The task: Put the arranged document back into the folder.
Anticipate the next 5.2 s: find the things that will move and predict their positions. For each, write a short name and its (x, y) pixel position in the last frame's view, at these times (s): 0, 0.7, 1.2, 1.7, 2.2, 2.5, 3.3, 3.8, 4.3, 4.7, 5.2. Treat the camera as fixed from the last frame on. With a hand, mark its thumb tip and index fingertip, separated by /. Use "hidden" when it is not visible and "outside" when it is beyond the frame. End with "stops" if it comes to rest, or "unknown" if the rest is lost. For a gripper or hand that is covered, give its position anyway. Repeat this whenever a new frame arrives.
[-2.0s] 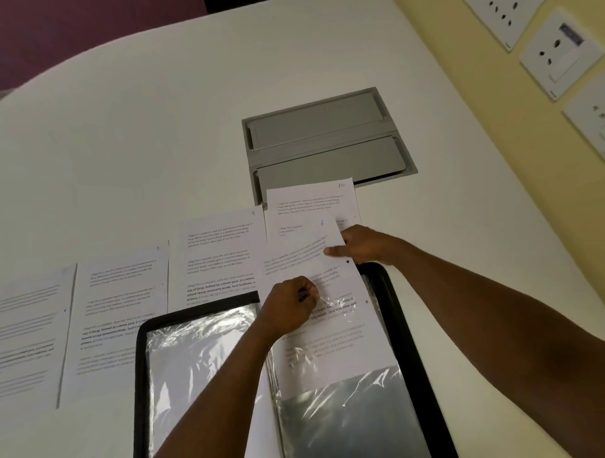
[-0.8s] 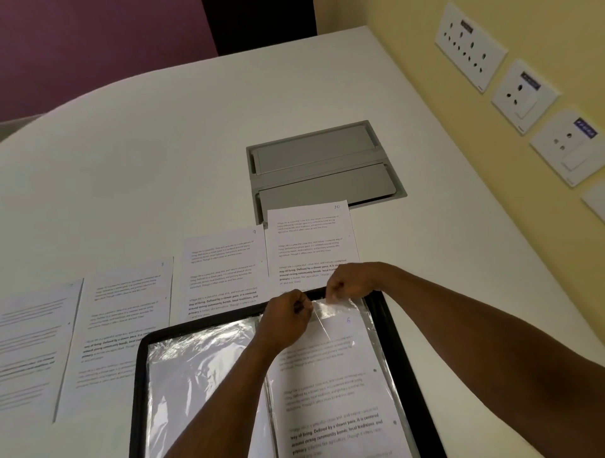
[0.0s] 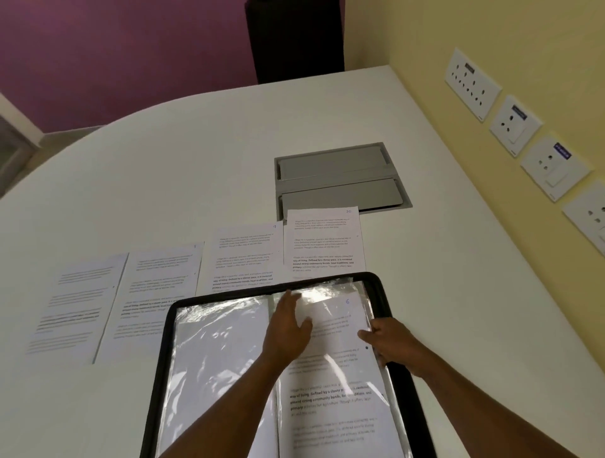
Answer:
printed sheet numbered 6: (336, 380) (258, 401) (216, 397) (223, 380) stops
printed sheet numbered 7: (76, 308) (76, 308) (76, 308) (76, 308) (76, 308) (78, 311) (61, 304) (84, 272) (205, 289) (295, 315) (364, 300)
clear plastic sleeve: (336, 376) (258, 400) (216, 397) (223, 377) stops
left hand: (311, 317)/(299, 291) (236, 356)/(255, 335) (169, 385)/(171, 387) (183, 388)/(182, 370) (63, 349)/(54, 344) (43, 343)/(23, 339) outside/(2, 331) (7, 316)/(15, 309) (140, 331)/(147, 319) (230, 347)/(239, 341) (286, 343)/(288, 332)
right hand: (359, 334)/(371, 345) (259, 320)/(249, 340) (233, 388)/(238, 351) (215, 392)/(229, 351) (104, 350)/(108, 340) (81, 335)/(85, 329) (81, 333)/(81, 335) (114, 307)/(122, 311) (240, 327)/(239, 325) (326, 311)/(325, 310) (399, 281)/(398, 281)

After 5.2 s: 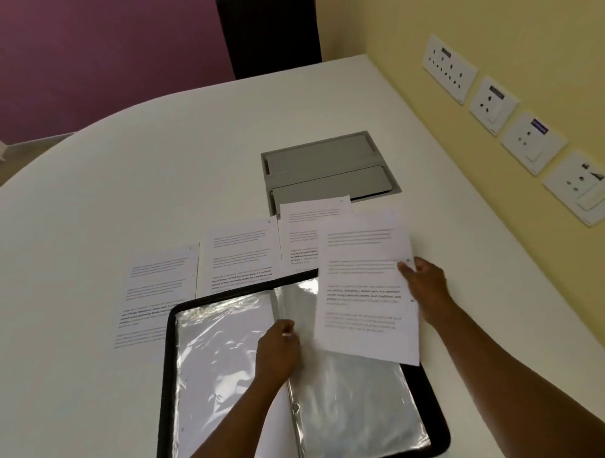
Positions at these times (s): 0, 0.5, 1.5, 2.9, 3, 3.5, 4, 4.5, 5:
printed sheet numbered 7: (365, 285) (405, 245) (395, 192) (353, 181) (338, 188) (317, 230) (312, 236) (314, 238) (312, 246)
clear plastic sleeve: (350, 373) (345, 357) (345, 348) stops
left hand: (294, 334)/(295, 324) (309, 308)/(313, 295) (319, 291)/(318, 282) (327, 286)/(328, 286) (327, 283)/(332, 282) (320, 287)/(318, 280) (314, 276)/(314, 273) (311, 276)/(311, 278) (303, 284)/(301, 285)
right hand: (399, 263)/(397, 263) (442, 233)/(439, 232) (424, 191)/(421, 188) (382, 193)/(382, 192) (367, 197)/(367, 194) (348, 211)/(348, 210) (339, 217)/(339, 211) (343, 218)/(340, 212) (343, 227)/(338, 222)

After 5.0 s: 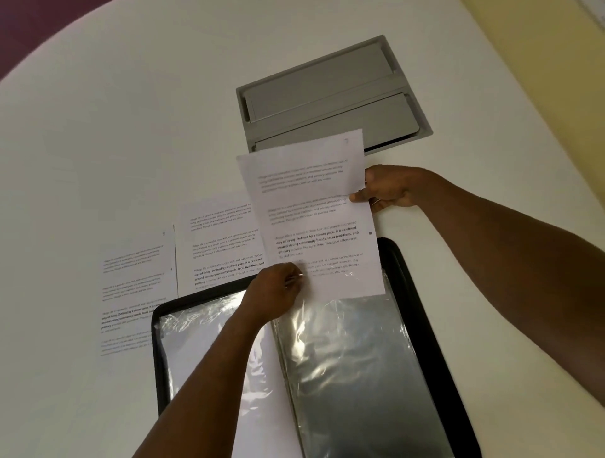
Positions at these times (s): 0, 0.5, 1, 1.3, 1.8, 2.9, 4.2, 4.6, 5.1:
printed sheet numbered 7: (312, 222) (323, 271) (331, 299) (343, 326) (348, 332) (351, 366) (231, 422) (223, 421) (234, 398)
clear plastic sleeve: (361, 359) (357, 358) (355, 357) (353, 356) (352, 348) (351, 360) (231, 423) (223, 422) (233, 396)
left hand: (301, 280)/(299, 282) (304, 277)/(305, 280) (323, 270)/(320, 276) (319, 271)/(319, 273) (317, 275)/(318, 277) (307, 274)/(311, 277) (209, 412)/(204, 359) (166, 406)/(176, 387) (166, 395)/(162, 391)
right hand: (350, 201)/(344, 191) (351, 238)/(343, 231) (356, 253)/(355, 250) (348, 254)/(357, 252) (357, 258)/(351, 248) (369, 264)/(377, 280) (204, 370)/(199, 364) (169, 396)/(176, 395) (254, 412)/(269, 359)

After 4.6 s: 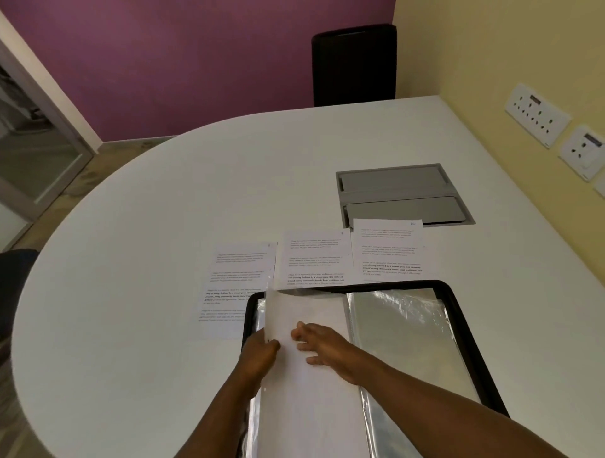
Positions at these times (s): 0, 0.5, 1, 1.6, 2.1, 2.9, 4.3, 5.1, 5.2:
printed sheet numbered 7: (310, 378) (306, 377) (303, 347) stops
printed sheet numbered 8: (236, 288) (236, 288) (236, 288) (240, 289) (237, 289) (247, 217) (478, 274) (476, 230) (471, 222)
clear plastic sleeve: (310, 378) (306, 375) (303, 344) stops
clear plastic sleeve: (414, 370) (414, 370) (414, 370) (414, 370) (414, 370) (414, 370) (407, 367) (401, 363) (402, 361)
left hand: (278, 344)/(287, 334) (259, 353)/(257, 349) (225, 308)/(216, 304) (223, 284)/(197, 288) (225, 284)/(202, 289) (202, 219)/(199, 216) (386, 319)/(381, 300) (383, 298)/(384, 299) (385, 293)/(387, 293)
right hand: (295, 326)/(289, 336) (338, 374)/(344, 348) (289, 315)/(290, 309) (264, 259)/(279, 260) (258, 263)/(259, 265) (287, 195)/(286, 198) (528, 261)/(527, 260) (513, 224)/(512, 224) (507, 219)/(506, 219)

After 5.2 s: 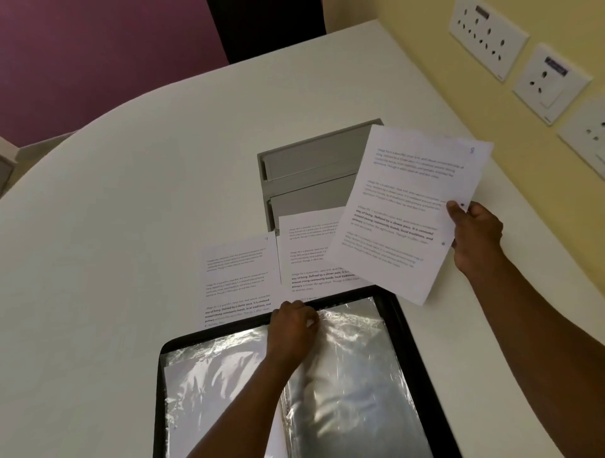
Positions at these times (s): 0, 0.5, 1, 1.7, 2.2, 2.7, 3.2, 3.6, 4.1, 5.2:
printed sheet numbered 8: (406, 210) (335, 207) (339, 213) (317, 230) (315, 255) (321, 258) (316, 301) (322, 299) (334, 332) (353, 410)
clear plastic sleeve: (350, 382) (351, 389) (350, 388) (350, 389) (353, 391) (354, 397) (356, 401) (355, 400) (354, 396) (351, 402)
left hand: (314, 319)/(317, 317) (303, 323)/(315, 328) (321, 327)/(319, 328) (333, 318)/(335, 316) (336, 317)/(340, 313) (317, 324)/(316, 322) (315, 317)/(316, 316) (350, 317)/(348, 321) (354, 310)/(355, 307) (321, 311)/(321, 305)
right hand: (448, 204)/(447, 204) (373, 200)/(372, 197) (374, 205)/(373, 203) (345, 219)/(343, 217) (345, 230)/(342, 226) (349, 228)/(346, 224) (342, 265)/(338, 259) (337, 263)/(336, 263) (345, 287)/(347, 283) (342, 302)/(342, 305)

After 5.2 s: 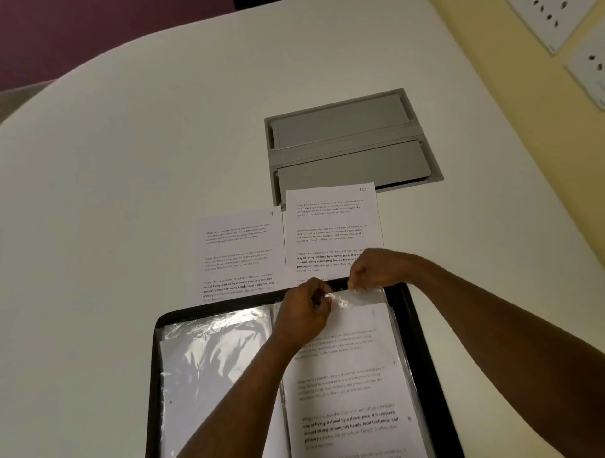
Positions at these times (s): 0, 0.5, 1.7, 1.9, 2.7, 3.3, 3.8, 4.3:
printed sheet numbered 8: (348, 389) (353, 386) (239, 401) (245, 387) stops
printed sheet numbered 9: (239, 257) (239, 257) (239, 257) (239, 257) (239, 257) (245, 259) (225, 235) (209, 188)
clear plastic sleeve: (348, 382) (353, 381) (240, 399) (246, 383) stops
left hand: (329, 296)/(329, 289) (329, 332)/(309, 293) (160, 439)/(148, 402) (205, 418)/(177, 381) (203, 288)/(183, 276) (204, 256)/(202, 262) (166, 211)/(173, 213) (118, 185)/(122, 177)
right hand: (351, 287)/(351, 290) (370, 328)/(386, 326) (220, 453)/(222, 403) (241, 453)/(230, 397) (260, 266)/(270, 247) (269, 228)/(286, 214) (250, 213)/(275, 197) (269, 183)/(269, 177)

